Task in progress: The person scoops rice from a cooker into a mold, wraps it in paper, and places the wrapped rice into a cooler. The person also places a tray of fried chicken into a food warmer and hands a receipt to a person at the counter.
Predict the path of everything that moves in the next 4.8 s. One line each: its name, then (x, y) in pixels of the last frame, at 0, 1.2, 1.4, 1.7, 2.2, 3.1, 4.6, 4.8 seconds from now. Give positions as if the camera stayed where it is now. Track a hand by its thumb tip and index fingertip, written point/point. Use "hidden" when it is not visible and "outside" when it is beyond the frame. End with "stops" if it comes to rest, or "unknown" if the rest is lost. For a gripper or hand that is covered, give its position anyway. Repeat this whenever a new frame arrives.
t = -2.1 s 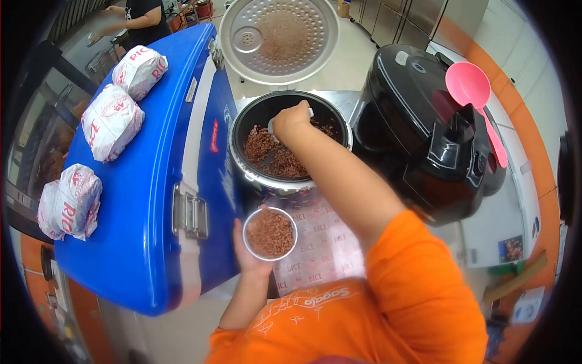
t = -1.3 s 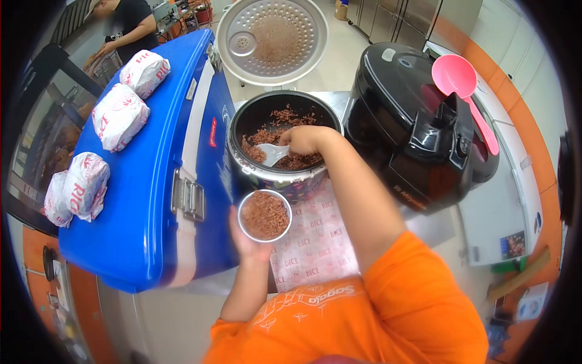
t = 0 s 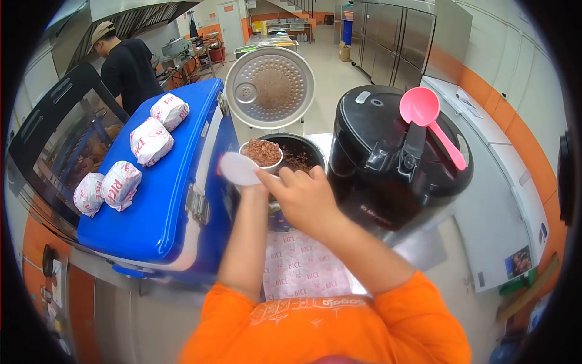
white rice paddle: (244, 170) (281, 150) (293, 166) (302, 173) stops
white rice mold cup: (262, 156) (260, 216) (271, 241) (352, 270) (383, 272) (306, 261) (387, 260) (387, 260)
rice portion with printed paper wrapper: (305, 267) (305, 267) (305, 267) (305, 267) (305, 267) (305, 267) (296, 284) (294, 286)
left hand: (229, 155)/(251, 142) (216, 209)/(251, 194) (227, 226)/(262, 215) (332, 259)/(340, 252) (325, 305)/(322, 288) (297, 314)/(300, 303) (272, 327)/(274, 323) (268, 329)/(270, 323)
right hand: (282, 186)/(268, 167) (296, 171)/(294, 157) (290, 197)/(291, 175) (364, 255)/(342, 256) (406, 257)/(380, 260) (300, 284)/(297, 260) (329, 305)/(332, 288) (331, 303)/(332, 287)

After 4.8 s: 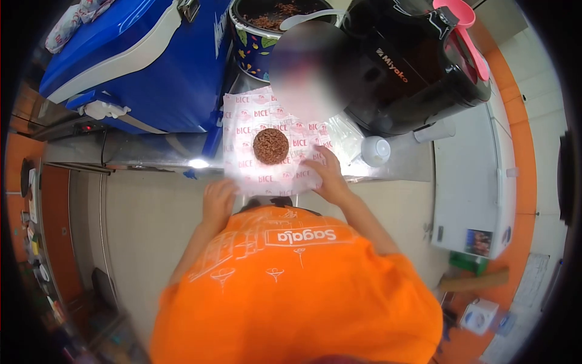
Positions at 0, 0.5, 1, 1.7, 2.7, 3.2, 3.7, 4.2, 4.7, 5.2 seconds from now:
rice portion with printed paper wrapper: (271, 146) (271, 138) (265, 139) (261, 151) (276, 145) (270, 131) (285, 95) (288, 115) stops
paper-wrapped rice ball: (62, 29) (62, 29) (62, 29) (62, 29) (62, 29) (62, 29) (62, 29) (62, 29) hidden (204, 144)
paper-wrapped rice ball: outside outside outside outside outside outside outside outside (94, 5) (321, 82)
left hand: (233, 194)/(236, 187) (276, 185)/(282, 159) (277, 176)/(277, 149) (255, 174)/(256, 161) (255, 160)/(260, 151) (252, 147)/(255, 135) (296, 137)/(264, 89) unknown
right hand: (310, 173)/(317, 151) (304, 130)/(309, 118) (288, 136)/(275, 122) (281, 155)/(263, 144) (295, 138)/(292, 137) (264, 139)/(278, 113) (302, 71)/(263, 75) (279, 113)/(291, 93) (74, 12)/outside (338, 100)/(334, 56)

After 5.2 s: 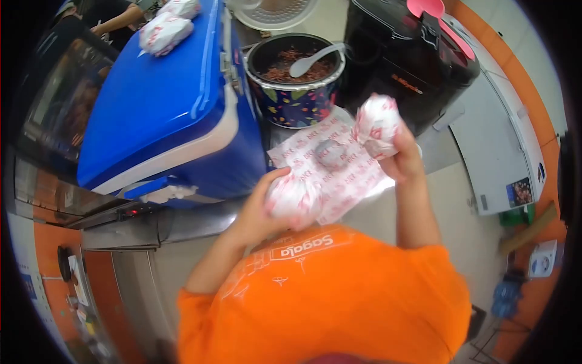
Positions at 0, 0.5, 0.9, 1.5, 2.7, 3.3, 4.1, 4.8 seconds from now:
paper-wrapped rice ball: (291, 199) (308, 171) (307, 176) (307, 176) (307, 176) (307, 176) (307, 176) hidden
paper-wrapped rice ball: (378, 126) (362, 156) (340, 185) stops
paper-wrapped rice ball: (166, 33) (166, 33) (159, 33) (118, 98) (360, 153) (354, 170) (303, 278) hidden
metal tray of fried chicken: hidden hidden hidden hidden outside (129, 18) (117, 104) (116, 327)
left hand: (299, 222)/(287, 170) (310, 175)/(296, 156) (249, 229)/(236, 202) (149, 260)/(146, 251) (98, 195)/(83, 191) (53, 75)/(83, 65) (71, 250)/(63, 189) outside
right hand: (397, 136)/(373, 99) (359, 164)/(367, 139) (154, 29)/(169, 6) (104, 134)/(107, 66) (340, 168)/(351, 162) outside (112, 111)/(112, 66) (131, 358)/(112, 335)

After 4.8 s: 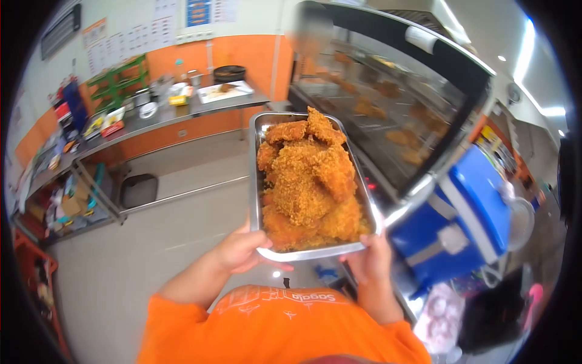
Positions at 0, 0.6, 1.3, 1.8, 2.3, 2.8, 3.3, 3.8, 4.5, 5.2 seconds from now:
metal tray of fried chicken: (309, 185) (223, 123) (236, 73) (264, 70) (295, 53) (320, 52) (333, 53) (346, 54) (336, 49) (336, 49)
sliding glass food warmer door: (332, 82) (332, 82) (328, 71) (359, 106) (373, 106) (373, 106) (373, 106) (373, 106) (363, 98) (327, 69)
left hand: (270, 240)/(281, 199) (194, 154)/(204, 140) (206, 85)/(217, 81) (230, 64)/(243, 64) (262, 44)/(275, 44) (294, 39)/(304, 46) (310, 46)/(309, 44) (322, 45)/(323, 44) (315, 43)/(315, 42) (250, 117)/(253, 120)
right hand: (365, 235)/(369, 205) (258, 131)/(262, 120) (295, 59)/(295, 57) (316, 83)/(316, 80) (290, 49)/(306, 53) (316, 49)/(318, 50) (321, 51)/(333, 53) (314, 60)/(323, 54) (319, 92)/(333, 86) (288, 75)/(301, 67)

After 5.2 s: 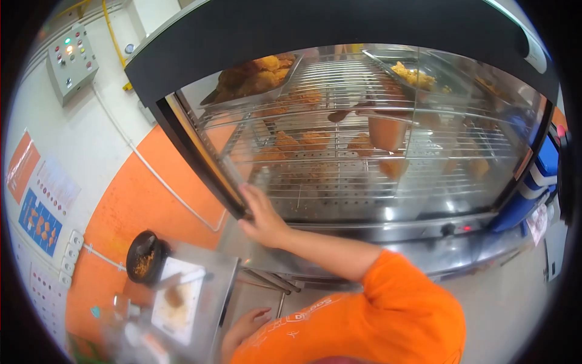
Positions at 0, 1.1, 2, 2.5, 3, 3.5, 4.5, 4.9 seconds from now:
paper-wrapped rice ball: hidden hidden (551, 113) hidden hidden hidden (514, 150) (486, 141)
blue cooler lid: (547, 159) (547, 159) (547, 159) (547, 159) (540, 123) hidden hidden (528, 104)
right hand: (241, 223)/(245, 185) (506, 329)/(504, 328) unknown

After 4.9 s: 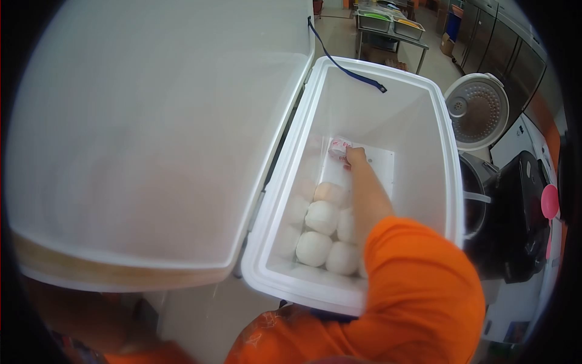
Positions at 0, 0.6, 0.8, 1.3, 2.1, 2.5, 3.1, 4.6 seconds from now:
rice portion with printed paper wrapper: (431, 274) (431, 274) (431, 274) (431, 274) hidden hidden hidden (443, 127)
paper-wrapped rice ball: (425, 300) (425, 300) (425, 300) (424, 305) (365, 159) (370, 158) (360, 163) (360, 163)
blue cooler lid: (155, 146) (204, 102) (237, 93) (220, 98) (185, 97) (191, 96) (207, 117) (174, 113)
right hand: (346, 147)/(348, 152) (437, 170)/(449, 146) (482, 296)/(477, 290) (422, 303)/(433, 301) (359, 148)/(378, 138) (364, 149)/(376, 145) (408, 81)/(417, 69) (449, 157)/(453, 99)

